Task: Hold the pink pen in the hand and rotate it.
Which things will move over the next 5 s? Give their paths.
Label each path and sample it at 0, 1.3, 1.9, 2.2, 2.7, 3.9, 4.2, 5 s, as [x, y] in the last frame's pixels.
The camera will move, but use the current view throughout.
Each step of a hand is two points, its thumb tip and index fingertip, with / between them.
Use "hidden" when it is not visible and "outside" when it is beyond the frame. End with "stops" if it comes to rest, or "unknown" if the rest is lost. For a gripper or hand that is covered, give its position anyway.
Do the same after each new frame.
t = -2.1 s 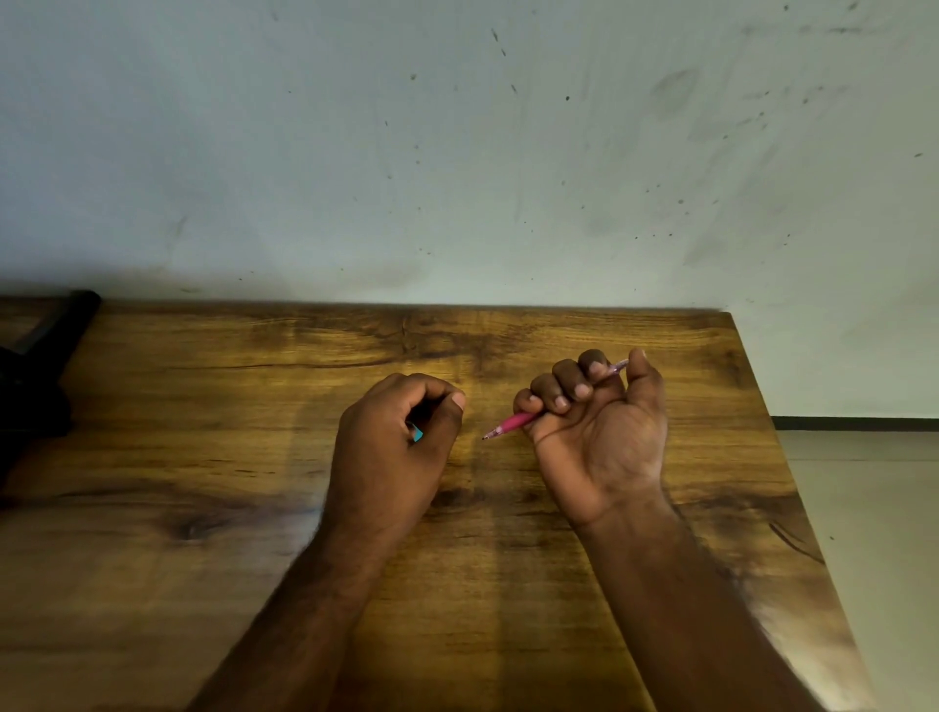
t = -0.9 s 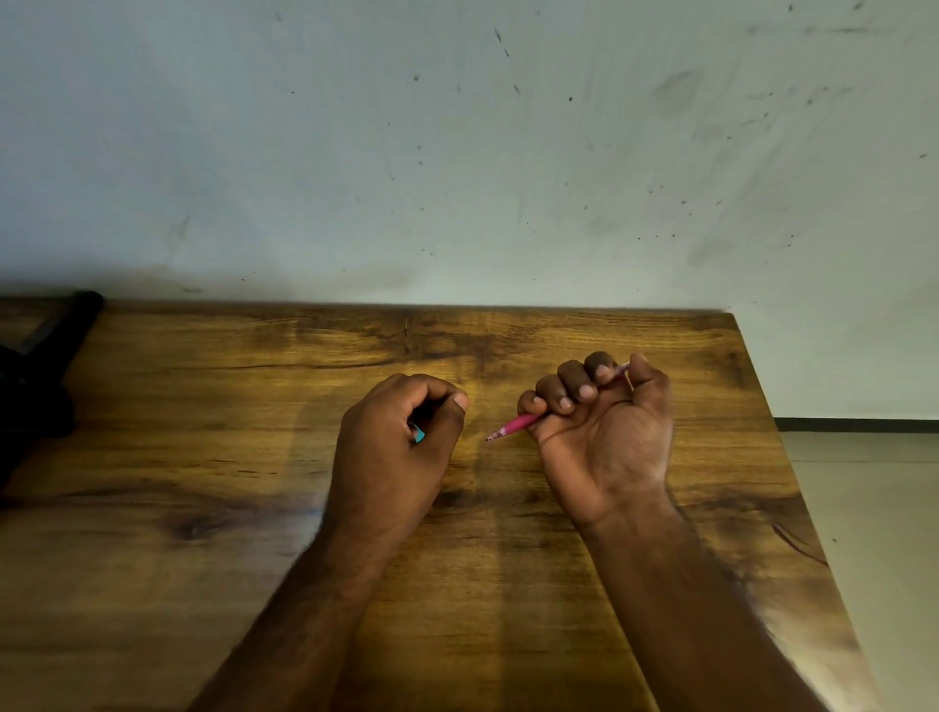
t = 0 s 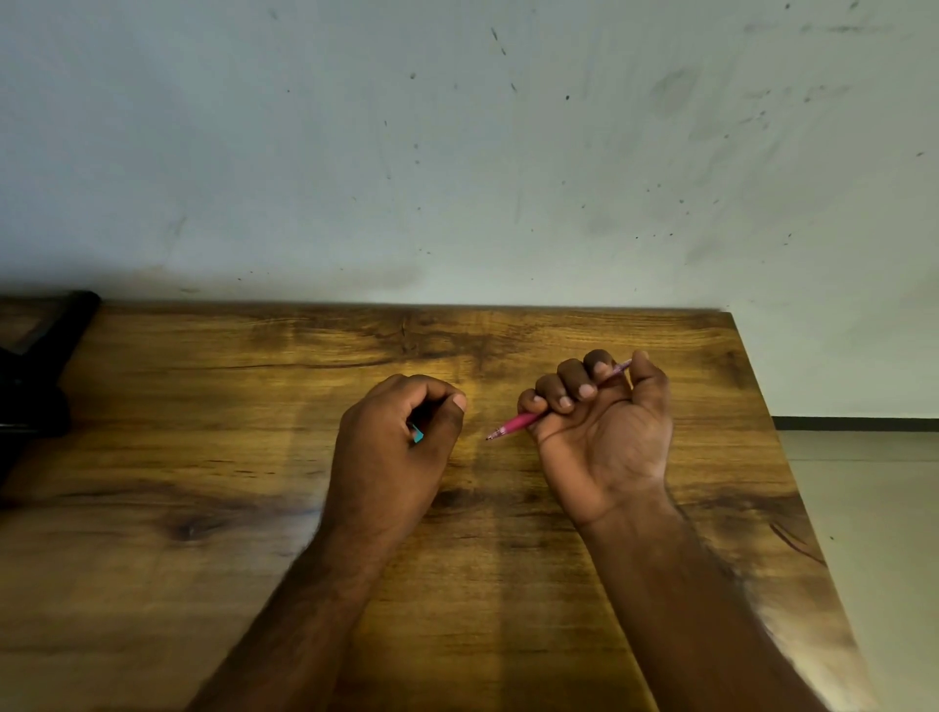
right hand: [632, 349]/[601, 376] [624, 347]/[597, 368] [630, 345]/[602, 373] [633, 345]/[605, 381] [636, 343]/[606, 383] [637, 343]/[609, 397] stops

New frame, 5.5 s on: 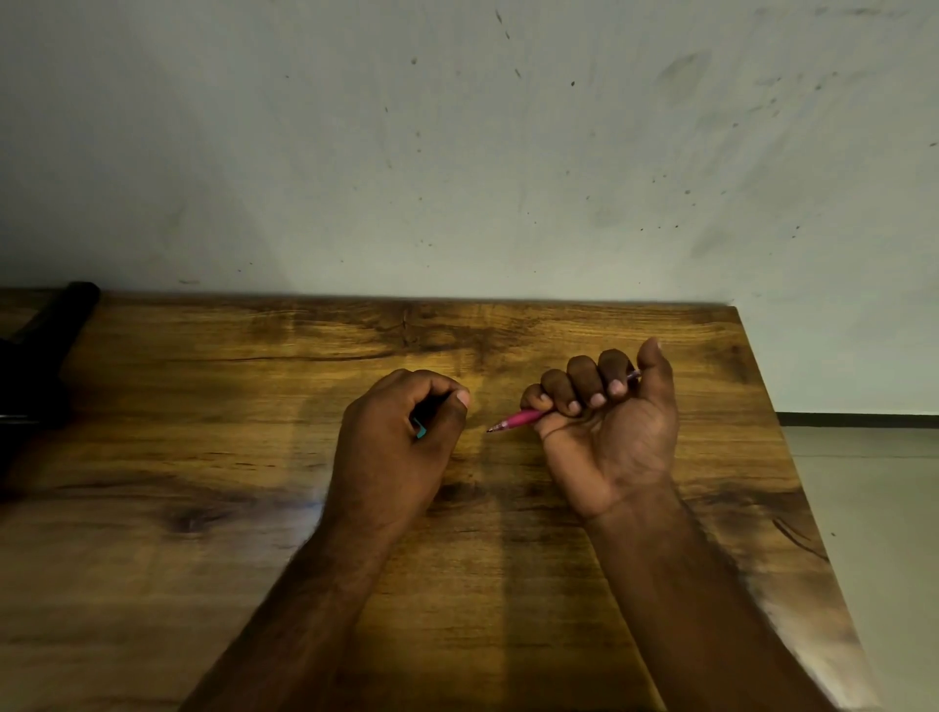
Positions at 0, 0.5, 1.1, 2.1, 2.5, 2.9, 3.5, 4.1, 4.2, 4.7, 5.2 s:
pink pen: [565, 402] [567, 400] [565, 401] [565, 398] [563, 398] [563, 383] [577, 385] [570, 388] stops
right hand: [647, 337]/[614, 394] [650, 335]/[613, 387] [644, 333]/[613, 388] [647, 331]/[609, 381] [634, 334]/[607, 384] [633, 332]/[601, 347] [649, 337]/[625, 362] [642, 342]/[618, 369] [647, 338]/[618, 366] stops

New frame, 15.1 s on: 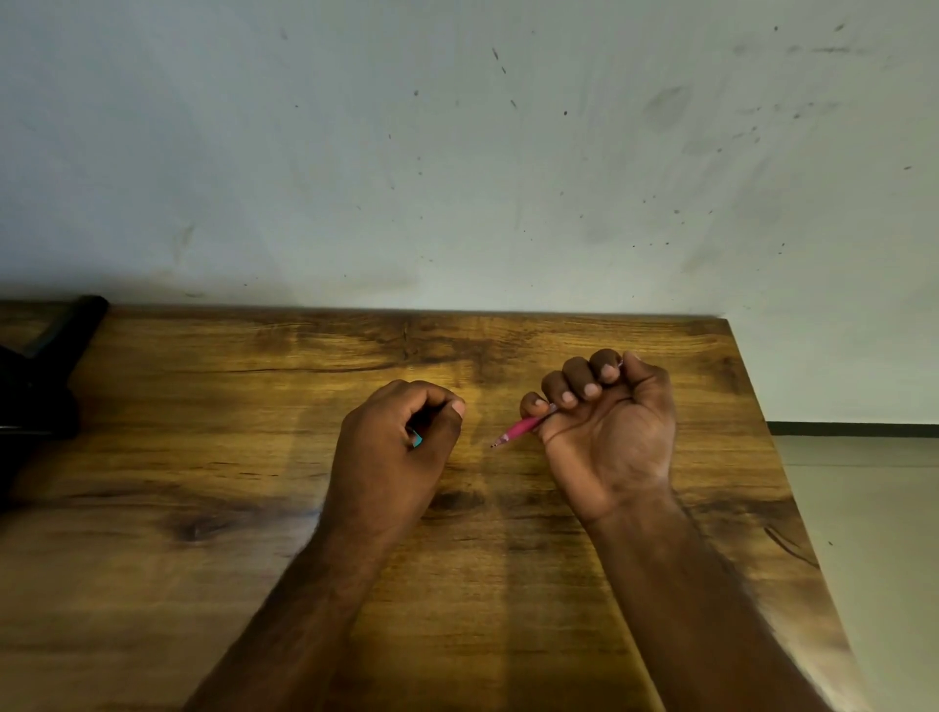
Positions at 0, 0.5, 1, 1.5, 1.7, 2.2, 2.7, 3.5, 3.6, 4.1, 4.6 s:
pink pen: [559, 402] [564, 383] [564, 392] [565, 391] [564, 388] [551, 391] [540, 395] [561, 396] stops
right hand: [620, 350]/[606, 374] [620, 332]/[589, 334] [628, 340]/[603, 375] [636, 333]/[595, 372] [618, 330]/[585, 376] [599, 331]/[567, 379] [573, 339]/[545, 391] [625, 337]/[601, 379] [628, 338]/[601, 381] [630, 340]/[601, 380] [621, 338]/[595, 376]

